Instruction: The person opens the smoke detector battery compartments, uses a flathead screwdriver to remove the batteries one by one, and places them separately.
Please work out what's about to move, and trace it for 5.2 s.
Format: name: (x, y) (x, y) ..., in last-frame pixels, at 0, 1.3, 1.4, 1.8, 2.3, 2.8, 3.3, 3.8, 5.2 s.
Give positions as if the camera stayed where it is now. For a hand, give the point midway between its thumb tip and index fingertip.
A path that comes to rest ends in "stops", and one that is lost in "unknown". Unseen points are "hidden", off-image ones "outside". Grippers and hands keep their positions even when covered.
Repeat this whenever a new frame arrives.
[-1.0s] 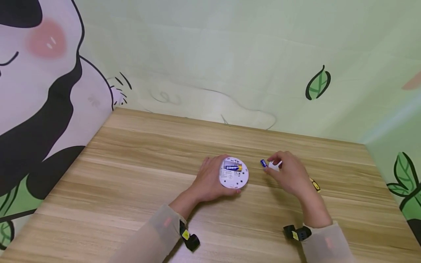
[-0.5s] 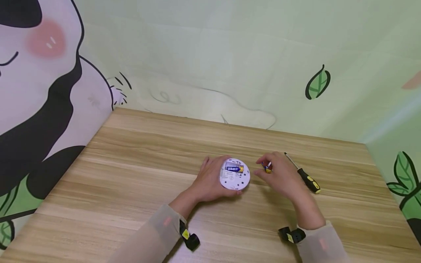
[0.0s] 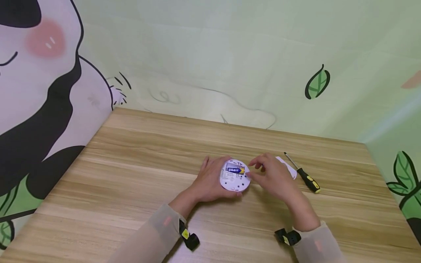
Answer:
blue and yellow battery: (236, 170) (237, 173) (237, 173) (239, 172) (241, 170) (243, 168) (256, 161) (265, 162) (273, 176)
right hand: (244, 167) (239, 171) (239, 171) (240, 170) (242, 168) (244, 167) (256, 162) (264, 162) (271, 173)

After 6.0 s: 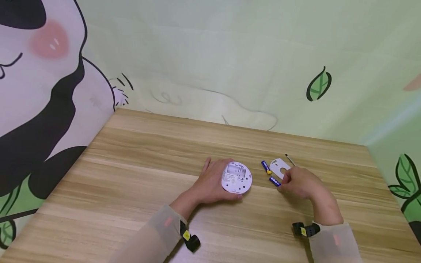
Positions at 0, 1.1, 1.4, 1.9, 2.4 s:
right hand: (273, 184) (272, 182) (271, 182) (270, 180) (271, 169)

